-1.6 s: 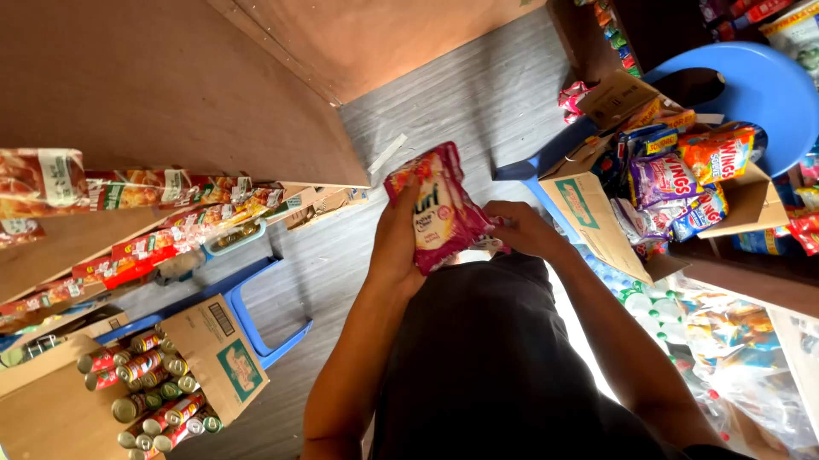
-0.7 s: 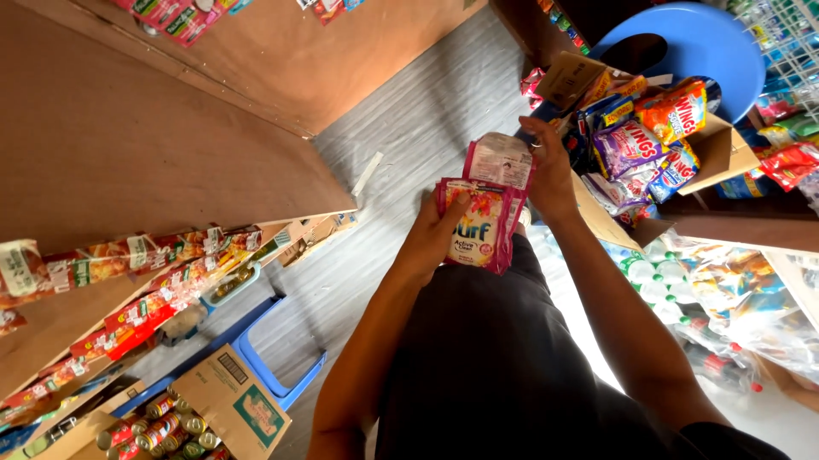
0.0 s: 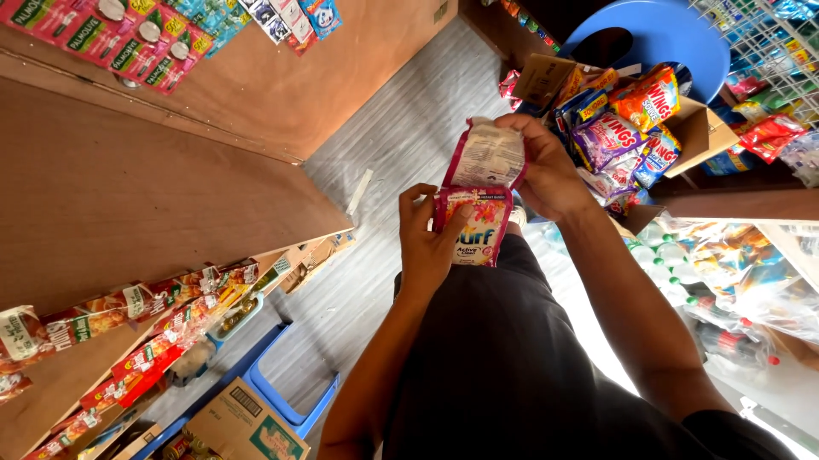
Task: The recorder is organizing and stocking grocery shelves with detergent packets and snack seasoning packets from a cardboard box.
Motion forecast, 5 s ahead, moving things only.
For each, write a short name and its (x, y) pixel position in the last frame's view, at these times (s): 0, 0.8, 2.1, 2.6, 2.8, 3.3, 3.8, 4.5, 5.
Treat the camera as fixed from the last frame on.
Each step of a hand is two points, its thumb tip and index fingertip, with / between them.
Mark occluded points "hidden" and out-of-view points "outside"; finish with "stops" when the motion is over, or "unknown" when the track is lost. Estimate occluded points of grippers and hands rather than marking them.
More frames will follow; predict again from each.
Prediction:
pink Surf detergent sachet strip: (476, 212) (489, 230) (505, 239) (574, 242) (624, 199) outside outside outside outside
left hand: (470, 209)/(460, 200) (482, 225)/(487, 212) (493, 226)/(503, 202) (566, 236)/(575, 210) (627, 197)/(634, 168) outside outside outside outside
right hand: (495, 166)/(498, 128) (507, 169)/(515, 130) (506, 270)/(510, 232) (608, 202)/(573, 182) (670, 186)/(598, 158) (721, 50)/outside outside outside outside

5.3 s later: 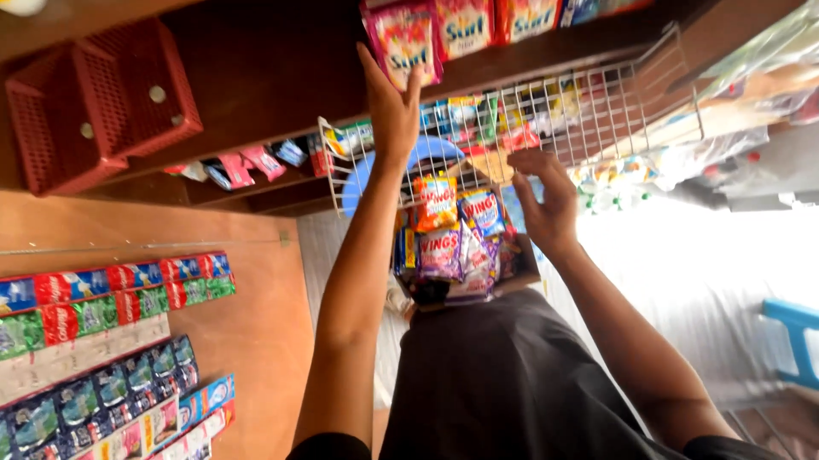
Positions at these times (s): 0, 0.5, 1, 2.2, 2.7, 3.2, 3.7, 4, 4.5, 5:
pink Surf detergent sachet strip: (406, 46) (437, 110) stops
purple Wings detergent sachet strip: (440, 253) (440, 253) (451, 257) (473, 269) (476, 288) (494, 282) (481, 275) (485, 282) stops
left hand: (419, 66)/(360, 45) (438, 251)/(442, 266) (444, 276)/(438, 277) (450, 250)/(459, 259) (466, 275)/(468, 267) (483, 294)/(485, 280) (473, 294)/(477, 290) (472, 287)/(483, 293) (459, 272)/(471, 267) (480, 299)/(481, 288)
right hand: (513, 174)/(513, 162) (539, 262)/(531, 268) (512, 270)/(504, 269) (488, 280)/(485, 272) (500, 272)/(485, 269) (517, 247)/(499, 247) (493, 296)/(487, 290) (495, 295)/(488, 284) (496, 305)/(487, 286) (498, 292)/(495, 270)

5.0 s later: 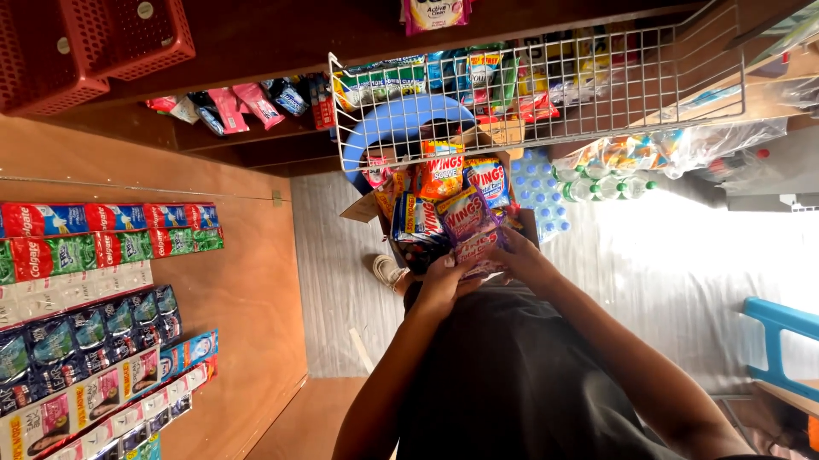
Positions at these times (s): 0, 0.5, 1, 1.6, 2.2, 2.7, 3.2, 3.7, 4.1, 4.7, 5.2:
purple Wings detergent sachet strip: (477, 244) (476, 240) (475, 240) (481, 245) (477, 248) (473, 234) (420, 209) (431, 210) (482, 241) (465, 228) (436, 208)
left hand: (471, 258)/(473, 249) (461, 242)/(434, 223) (472, 251)/(462, 220) (474, 248)/(471, 231) (469, 246)/(465, 235) (485, 245)/(478, 212) (426, 200)/(413, 181) (409, 193)/(404, 171) (472, 259)/(476, 246) (459, 249)/(452, 210) (401, 218)/(419, 190)
right hand: (490, 253)/(489, 231) (487, 244)/(479, 228) (502, 250)/(509, 226) (500, 254)/(494, 228) (493, 251)/(490, 234) (494, 228)/(490, 214) (465, 248)/(465, 243) (487, 258)/(479, 254) (518, 227)/(484, 219) (494, 252)/(475, 213) (481, 273)/(474, 219)

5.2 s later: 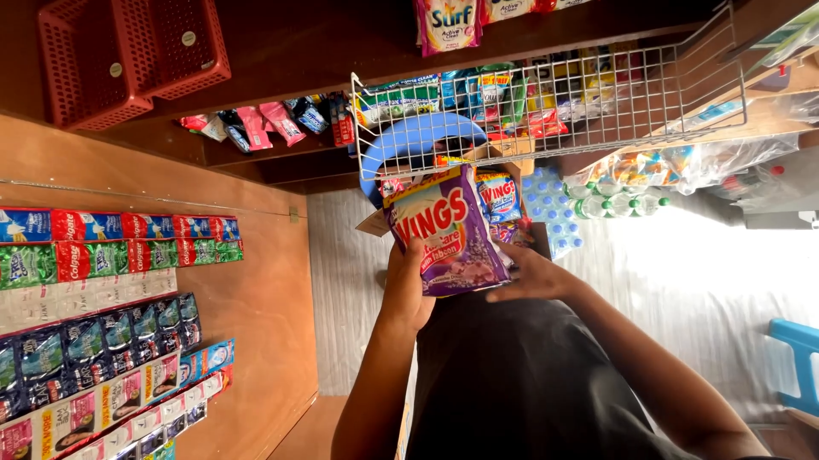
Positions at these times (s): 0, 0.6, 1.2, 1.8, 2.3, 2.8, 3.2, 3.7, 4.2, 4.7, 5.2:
purple Wings detergent sachet strip: (447, 233) (473, 271) (483, 288) (490, 296) (508, 296) (494, 299) (493, 298) (489, 292) (473, 291) (416, 264) (411, 247)
left hand: (414, 241)/(431, 215) (442, 263)/(455, 247) (461, 283)/(451, 228) (463, 293)/(472, 254) (488, 326)/(484, 261) (474, 303)/(474, 257) (465, 291)/(465, 256) (494, 314)/(479, 263) (474, 303)/(467, 251) (367, 260)/(394, 233) (355, 247)/(375, 223)
right hand: (491, 299)/(484, 245) (519, 228)/(505, 219) (501, 248)/(493, 231) (505, 242)/(501, 209) (513, 251)/(509, 228) (500, 256)/(495, 228) (510, 253)/(496, 235) (502, 269)/(492, 247) (508, 271)/(495, 251) (489, 285)/(475, 242) (507, 303)/(496, 279)

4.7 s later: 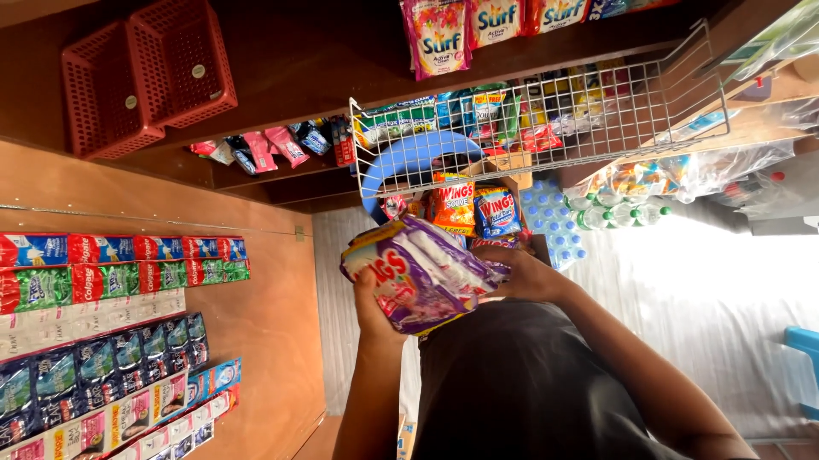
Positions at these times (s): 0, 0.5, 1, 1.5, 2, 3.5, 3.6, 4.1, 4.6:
purple Wings detergent sachet strip: (416, 276) (410, 259) (459, 286) (453, 268) (464, 259) (351, 22) (363, 37) (343, 8) hidden
left hand: (366, 272)/(393, 245) (354, 260)/(375, 236) (406, 266)/(434, 253) (451, 278)/(425, 242) (477, 295)/(432, 238) (347, 16)/outside (355, 21)/(357, 11) (349, 13)/(349, 4) (358, 19)/outside
right hand: (489, 296)/(474, 253) (507, 313)/(496, 290) (484, 258)/(490, 206) (477, 309)/(473, 219) (478, 275)/(484, 199) (379, 252)/(405, 211) (378, 266)/(406, 227) (362, 249)/(386, 214) (355, 246)/(375, 210)

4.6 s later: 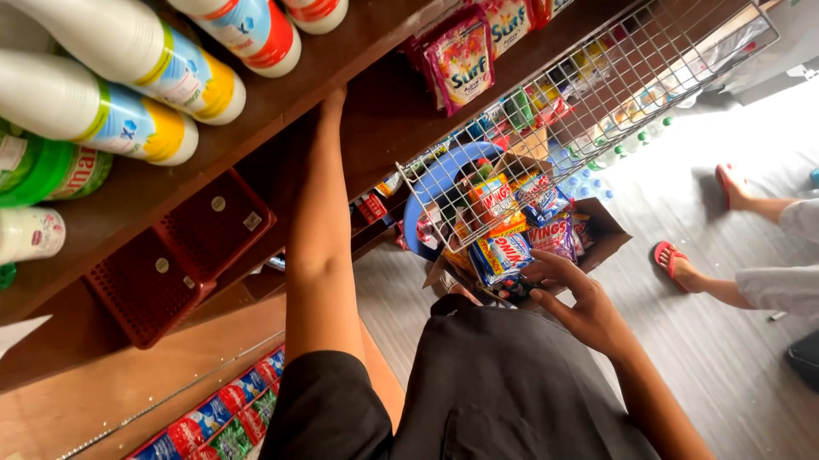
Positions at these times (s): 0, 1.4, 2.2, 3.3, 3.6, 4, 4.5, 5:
purple Wings detergent sachet strip: (552, 238) (552, 238) (552, 238) (552, 238) (559, 231) (560, 226) (569, 236) (589, 254)
left hand: (364, 60)/(343, 41) (514, 268)/(521, 241) (688, 276)/(657, 232) (543, 280)/(524, 264) (545, 289)/(531, 279) (544, 300)/(531, 292) (547, 290)/(534, 283) (549, 281)/(547, 266)
right hand: (535, 295)/(533, 249) (599, 268)/(587, 238) (622, 271)/(595, 234) (593, 237)/(586, 234) (572, 254)/(575, 241) (562, 255)/(575, 245) (582, 233)/(581, 235) (628, 232)/(604, 231)

